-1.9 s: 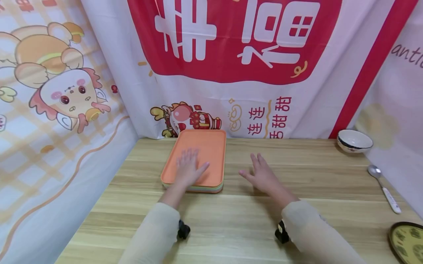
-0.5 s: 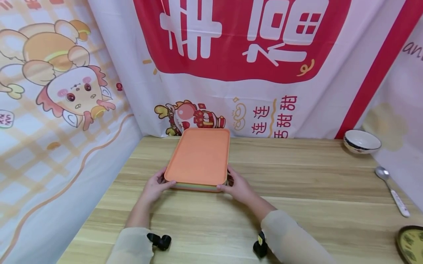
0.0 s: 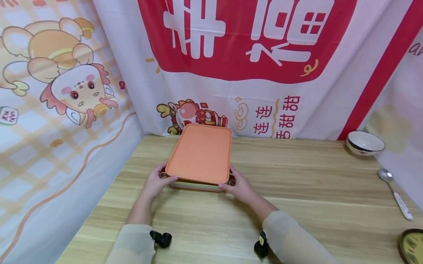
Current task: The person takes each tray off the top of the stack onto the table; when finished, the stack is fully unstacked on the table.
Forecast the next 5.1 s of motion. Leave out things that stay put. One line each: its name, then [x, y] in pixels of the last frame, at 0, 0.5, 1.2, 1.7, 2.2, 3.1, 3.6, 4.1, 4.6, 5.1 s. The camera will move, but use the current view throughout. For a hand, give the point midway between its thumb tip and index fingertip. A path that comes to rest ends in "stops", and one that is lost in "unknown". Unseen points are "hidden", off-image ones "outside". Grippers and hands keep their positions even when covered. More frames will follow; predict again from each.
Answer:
orange plastic tray: [201, 152] [201, 152] [196, 151] [163, 147] [140, 151] [140, 161] [141, 163] stops
left hand: [171, 168] [169, 167] [159, 165] [126, 166] [99, 171] [97, 177] [99, 182] [108, 175] [146, 168] [169, 171]

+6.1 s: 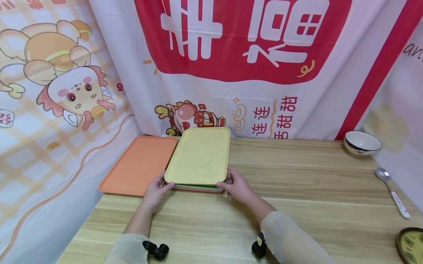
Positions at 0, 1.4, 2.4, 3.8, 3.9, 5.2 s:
yellow plastic tray: [200, 155] [209, 146] [262, 146] [258, 160] stops
right hand: [218, 173] [234, 164] [291, 166] [284, 177] [284, 178] [252, 170]

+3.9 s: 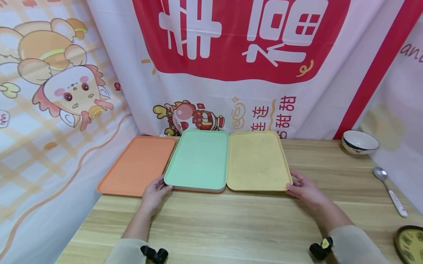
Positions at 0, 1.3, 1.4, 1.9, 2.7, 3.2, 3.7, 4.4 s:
green plastic tray: [199, 159] [199, 159] [199, 159] [199, 159] [198, 159] [198, 157] [199, 153] [218, 138]
right hand: [283, 177] [251, 170] [245, 170] [226, 173] [220, 174] [219, 170] [222, 167] [244, 155]

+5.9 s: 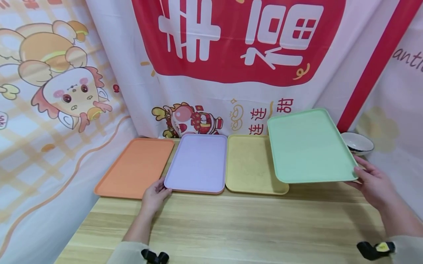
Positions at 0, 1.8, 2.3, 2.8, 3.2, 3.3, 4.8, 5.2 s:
green plastic tray: [309, 146] hidden hidden [316, 168] stops

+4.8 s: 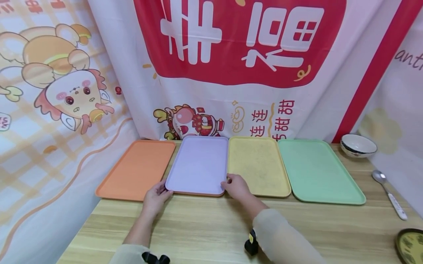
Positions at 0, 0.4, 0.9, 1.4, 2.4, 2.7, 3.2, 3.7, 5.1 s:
purple plastic tray: [199, 164] [199, 164] [198, 161] [201, 159] [244, 158] [255, 163] [264, 185] [265, 206] hidden
right hand: [221, 179] [221, 178] [220, 173] [224, 171] [277, 159] [290, 157] [298, 163] [294, 173] unknown

